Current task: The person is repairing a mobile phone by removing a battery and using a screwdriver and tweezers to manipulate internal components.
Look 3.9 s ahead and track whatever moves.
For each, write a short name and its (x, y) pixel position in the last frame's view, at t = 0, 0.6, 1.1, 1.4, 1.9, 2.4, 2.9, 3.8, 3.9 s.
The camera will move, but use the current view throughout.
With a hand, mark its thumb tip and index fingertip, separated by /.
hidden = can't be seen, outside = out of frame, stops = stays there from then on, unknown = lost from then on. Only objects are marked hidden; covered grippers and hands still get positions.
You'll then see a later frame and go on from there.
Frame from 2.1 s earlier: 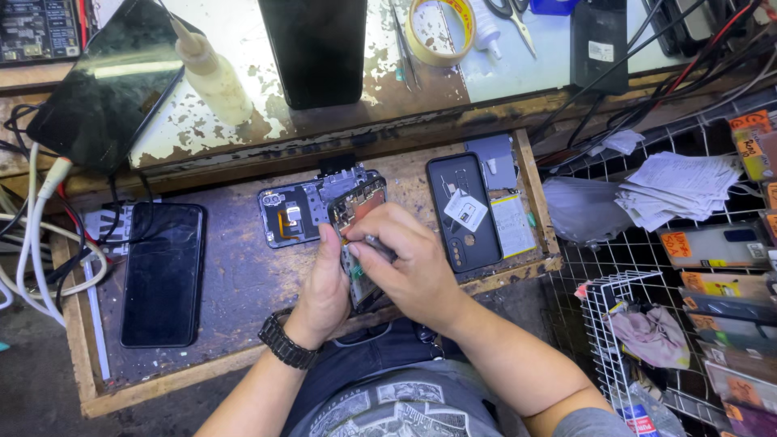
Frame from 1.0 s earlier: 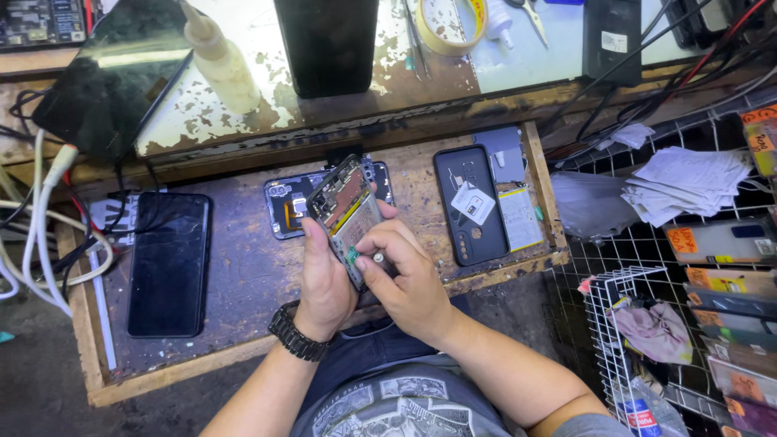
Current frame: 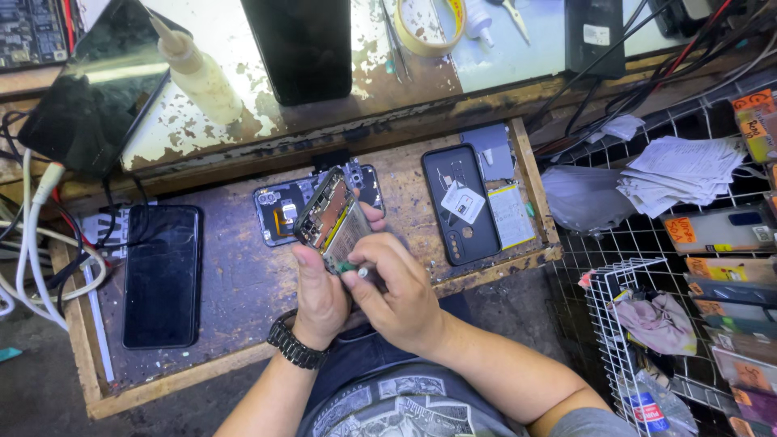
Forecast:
opened phone body with exposed circuit board: (336, 226) (339, 226) (343, 222) (337, 224) (337, 225) (347, 230) stops
silver precision screwdriver: (364, 273) (370, 261) (374, 258) (372, 261) (368, 283) (370, 271) (372, 271) stops
left hand: (296, 257)/(351, 193) (293, 247)/(356, 201) (306, 241)/(358, 199) (297, 238)/(353, 193) (290, 230)/(352, 192) (303, 242)/(367, 196) (314, 234)/(371, 198) stops
right hand: (352, 276)/(356, 258) (353, 275)/(352, 277) (361, 269)/(359, 269) (355, 269)/(356, 265) (350, 289)/(356, 252) (352, 279)/(359, 275) (354, 275)/(364, 283) stops

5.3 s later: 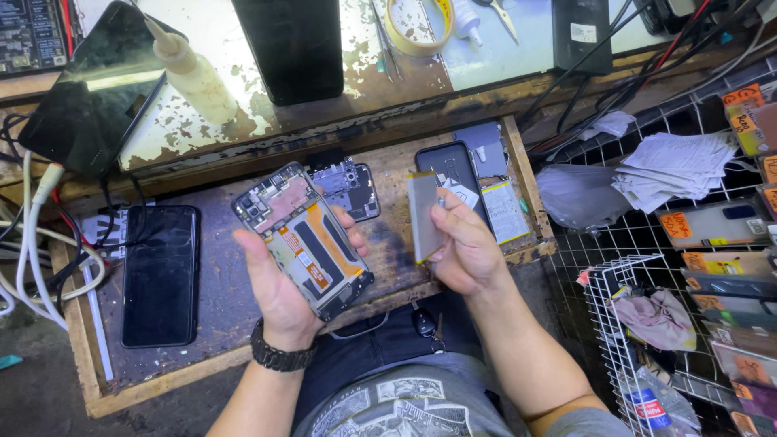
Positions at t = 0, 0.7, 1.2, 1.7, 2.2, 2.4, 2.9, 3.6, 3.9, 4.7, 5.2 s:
opened phone body with exposed circuit board: (302, 242) (298, 241) (294, 239) (297, 240) (295, 242) (295, 244) (299, 252) (316, 264) (324, 266) (333, 281) (329, 279)
phone battery with green pull tab: (424, 217) (386, 241) (392, 243) stops
black phone case: (452, 182) (452, 182) (446, 198) stops
left hand: (232, 238)/(317, 198) (228, 233)/(311, 194) (227, 235)/(301, 191) (227, 256)/(282, 195) (301, 259)/(262, 213) (300, 260)/(262, 210) (302, 261)/(271, 217) (310, 269)/(283, 213) (313, 277)/(286, 215) (325, 282)/(301, 223) (323, 280)/(312, 224)
right hand: (435, 208)/(418, 187) (385, 261)/(388, 227) (388, 260)/(399, 224) (368, 273)/(360, 244) (368, 272)/(362, 247) (368, 274)/(363, 249) (359, 282)/(350, 252) (337, 246)/(334, 235) (342, 248)/(338, 234) (324, 267)/(322, 254) (331, 288)/(325, 277)

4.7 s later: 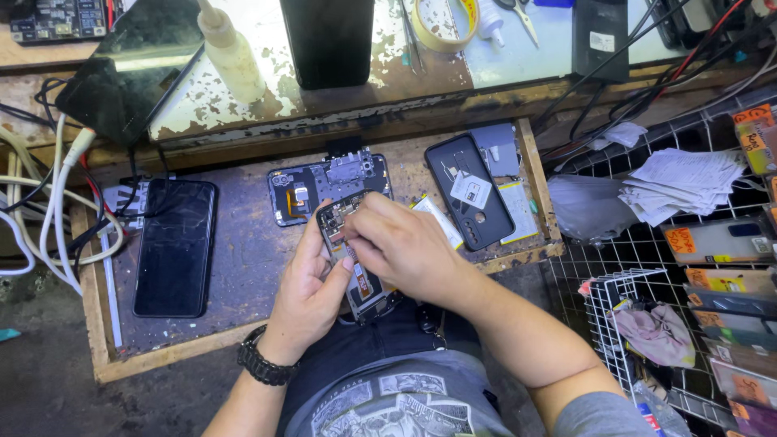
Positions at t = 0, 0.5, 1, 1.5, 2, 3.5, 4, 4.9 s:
opened phone body with exposed circuit board: (356, 261) (354, 257) (353, 260) (359, 262) (359, 262) (354, 267) (357, 268) (339, 262)
silver precision screwdriver: hidden hidden (411, 246) hidden hidden hidden hidden (465, 250)
left hand: (348, 261)/(330, 203) (348, 257)/(342, 204) (345, 249)/(339, 212) (353, 258)/(346, 213) (353, 259)/(348, 212) (345, 247)/(346, 220) (355, 258)/(348, 219) (351, 252)/(362, 205)
right hand: (352, 243)/(351, 231) (356, 265)/(352, 252) (388, 236)/(389, 221) (378, 246)/(379, 234) (376, 246)/(376, 233) (389, 281)/(374, 260) (387, 274)/(368, 254) (436, 230)/(434, 213)

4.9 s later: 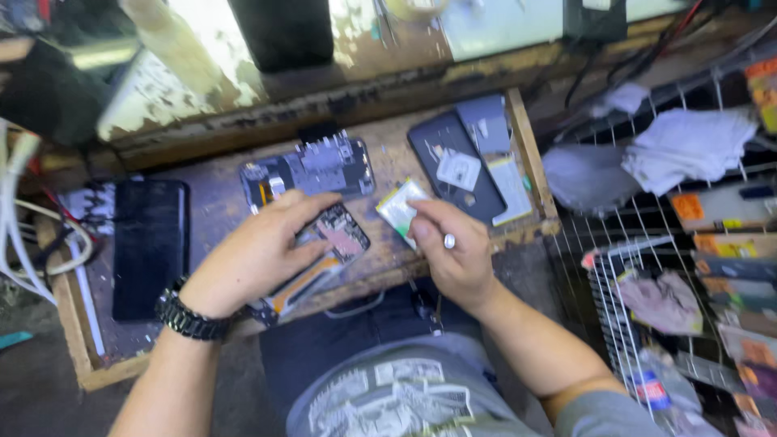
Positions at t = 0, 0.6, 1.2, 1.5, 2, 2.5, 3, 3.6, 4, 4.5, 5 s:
opened phone body with exposed circuit board: (316, 260) (341, 246) (336, 254) (334, 251) (329, 252) (323, 253) (300, 259) (311, 258) stops
silver precision screwdriver: (448, 240) (467, 220) (460, 230) (435, 235) (417, 222) (416, 231) (416, 225) (439, 210) (439, 214) hidden hidden
left hand: (328, 248)/(337, 197) (343, 245)/(351, 205) (351, 287)/(349, 212) (350, 278)/(337, 202) (349, 279)/(329, 205) (345, 280)/(323, 206) (269, 307)/(235, 244) (281, 302)/(247, 242) stops
right hand: (417, 220)/(414, 202) (451, 224)/(452, 190) (447, 236)/(477, 190) (423, 248)/(453, 199) (407, 236)/(436, 196) (404, 243)/(433, 206) (406, 236)/(435, 197) (426, 222)/(468, 184) (443, 224)/(436, 196) (402, 252)/(421, 205) (405, 225)/(430, 188)

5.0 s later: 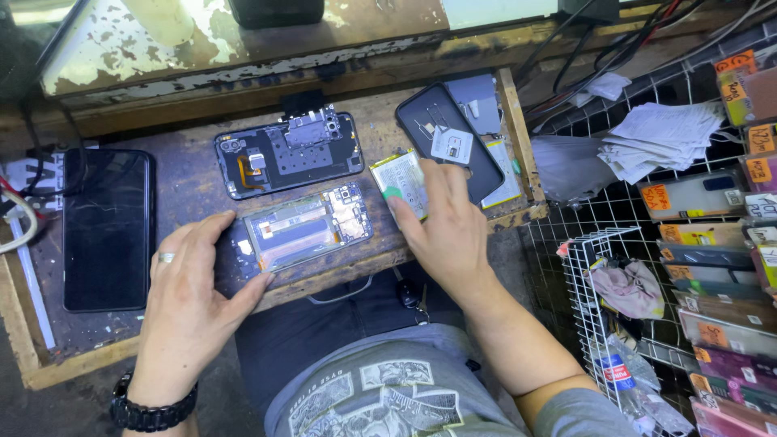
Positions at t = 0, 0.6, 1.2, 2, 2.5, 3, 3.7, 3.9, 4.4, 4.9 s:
opened phone body with exposed circuit board: (297, 231) (303, 230) (311, 231) (310, 233) (310, 234) (309, 232) (311, 232) (319, 231) (358, 248) (350, 259)
silver precision screwdriver: hidden (436, 269) hidden hidden hidden hidden hidden (420, 223) (427, 198) (417, 215)
left hand: (267, 279)/(227, 214) (280, 279)/(250, 216) (291, 276)/(263, 221) (289, 278)/(261, 229) (289, 276)/(261, 229) (290, 277)/(260, 230) (294, 277)/(262, 238) (303, 279)/(259, 243) (342, 284)/(313, 226) (345, 288)/(330, 243)
right hand: (396, 202)/(424, 163) (413, 235)/(389, 215) (398, 249)/(392, 228) (387, 236)/(389, 230) (386, 237)/(388, 229) (385, 234)/(384, 225) (378, 237)/(380, 203) (380, 233)/(380, 193) (386, 201)/(375, 173) (375, 218)/(374, 191)

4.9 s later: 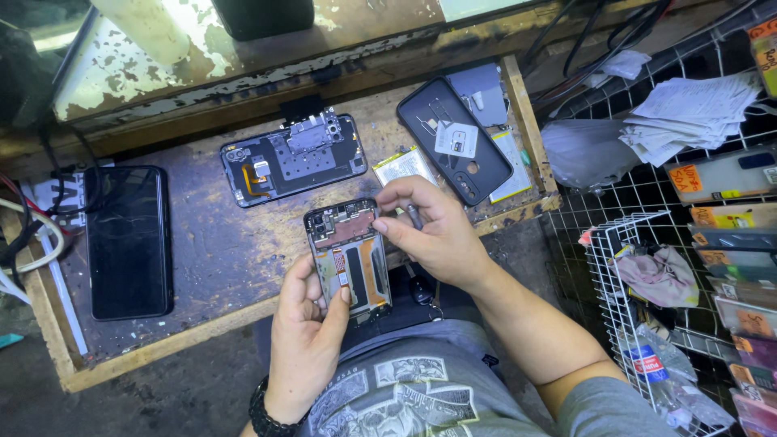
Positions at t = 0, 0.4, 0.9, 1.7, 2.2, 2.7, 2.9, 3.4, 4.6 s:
opened phone body with exposed circuit board: (350, 262) (347, 268) (340, 269) (275, 279) (303, 279) (303, 280) (310, 282) (321, 283) (318, 284)
silver precision screwdriver: (413, 216) (413, 225) (421, 202) (379, 226) (351, 242) stops
metal tweezers: hidden hidden hidden outside outside (411, 6) (419, 16) (384, 212) (385, 272)
left hand: (347, 291)/(330, 247) (346, 298)/(328, 257) (340, 303)/(318, 261) (288, 307)/(247, 280) (309, 309)/(276, 275) (307, 311)/(279, 273) (313, 313)/(287, 274) (320, 313)/(298, 270) (318, 314)/(296, 272)
right hand: (372, 221)/(370, 193) (385, 233)/(379, 218) (402, 200)/(388, 184) (347, 251)/(318, 236) outside outside (417, 70)/(432, 19) (364, 223)/(370, 201) (361, 271)/(380, 258)

